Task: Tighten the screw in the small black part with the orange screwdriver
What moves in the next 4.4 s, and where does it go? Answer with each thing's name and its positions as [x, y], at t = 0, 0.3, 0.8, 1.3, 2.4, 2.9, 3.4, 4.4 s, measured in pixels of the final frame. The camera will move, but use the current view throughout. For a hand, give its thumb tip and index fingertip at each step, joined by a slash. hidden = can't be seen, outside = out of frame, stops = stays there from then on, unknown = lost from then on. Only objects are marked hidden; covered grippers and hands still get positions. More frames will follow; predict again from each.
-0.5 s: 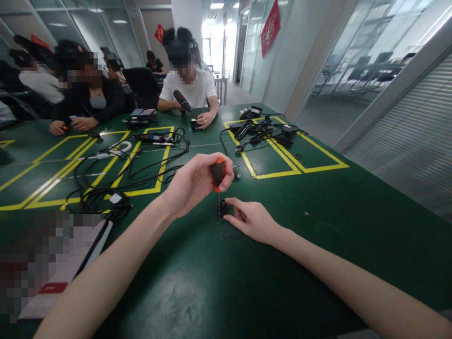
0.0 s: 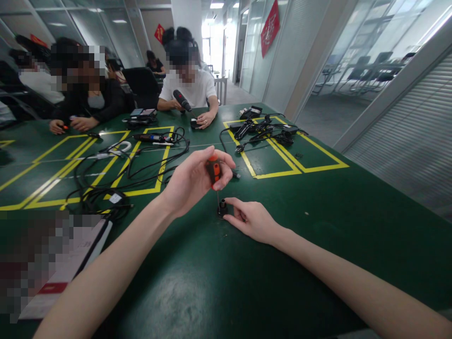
left hand: [225, 151]/[232, 167] [226, 157]/[227, 169] [222, 151]/[235, 168] [224, 153]/[224, 163] [223, 158]/[231, 169] [220, 151]/[231, 171] [228, 165]/[222, 169] [227, 157]/[235, 169]

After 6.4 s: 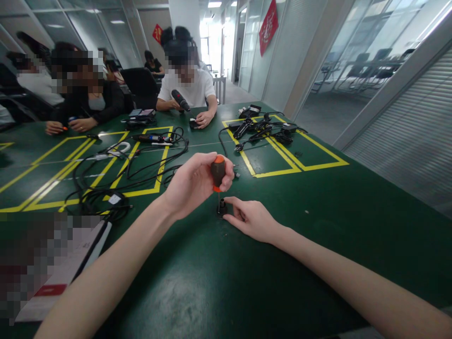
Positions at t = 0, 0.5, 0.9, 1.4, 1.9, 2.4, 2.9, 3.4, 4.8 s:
orange and black screwdriver: [218, 177] [218, 177] [213, 180] [213, 188] [216, 178] [225, 179] [218, 178] [211, 180] [215, 180]
left hand: [223, 151]/[230, 174] [225, 156]/[225, 166] [222, 165]/[217, 169] [232, 178]/[208, 177] [226, 154]/[210, 174] [231, 164]/[217, 171] [229, 166]/[231, 164] [238, 165]/[229, 171] [234, 156]/[225, 163]

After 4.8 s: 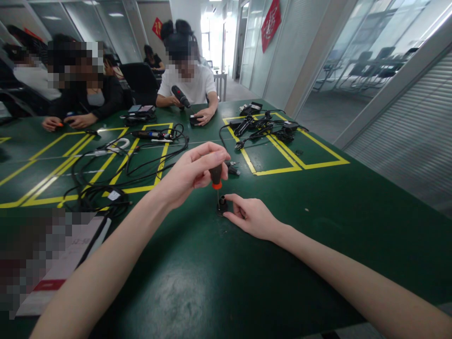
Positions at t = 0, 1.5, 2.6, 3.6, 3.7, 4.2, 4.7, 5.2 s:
left hand: [236, 152]/[226, 160] [232, 149]/[231, 166] [235, 151]/[228, 166] [234, 153]/[233, 168] [234, 152]/[232, 169] [232, 154]/[232, 165] stops

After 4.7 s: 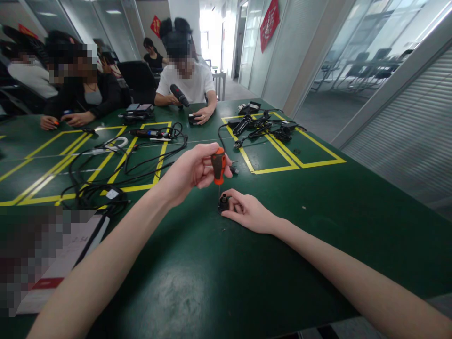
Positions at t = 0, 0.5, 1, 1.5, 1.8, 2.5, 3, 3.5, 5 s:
left hand: [229, 145]/[229, 165] [230, 145]/[228, 161] [231, 147]/[230, 161] [228, 144]/[227, 162] [232, 147]/[229, 162] [227, 134]/[228, 163] [231, 142]/[225, 162] [231, 144]/[228, 164] [231, 135]/[229, 165]

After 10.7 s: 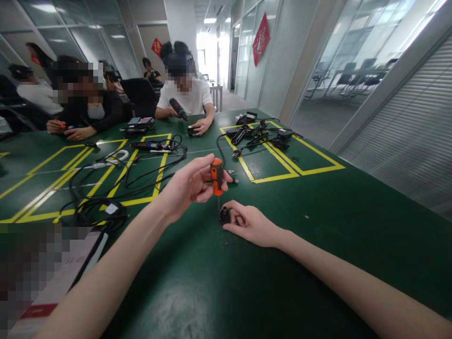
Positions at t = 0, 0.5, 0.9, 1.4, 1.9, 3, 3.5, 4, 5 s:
orange and black screwdriver: [218, 182] [220, 183] [220, 185] [219, 183] [219, 183] [218, 185] [221, 186] [233, 187] [224, 193]
left hand: [225, 154]/[229, 181] [229, 161]/[230, 180] [232, 161]/[227, 178] [228, 157]/[230, 180] [230, 157]/[228, 178] [233, 163]/[225, 178] [230, 155]/[231, 184] [256, 186]/[237, 181] [236, 194]/[234, 179]
right hand: [224, 227]/[221, 214] [223, 227]/[221, 213] [224, 227]/[221, 213] [224, 227]/[221, 213] [224, 227]/[222, 213] [225, 228]/[223, 215] [229, 230]/[226, 218] [231, 229]/[231, 223] [236, 223]/[232, 215]

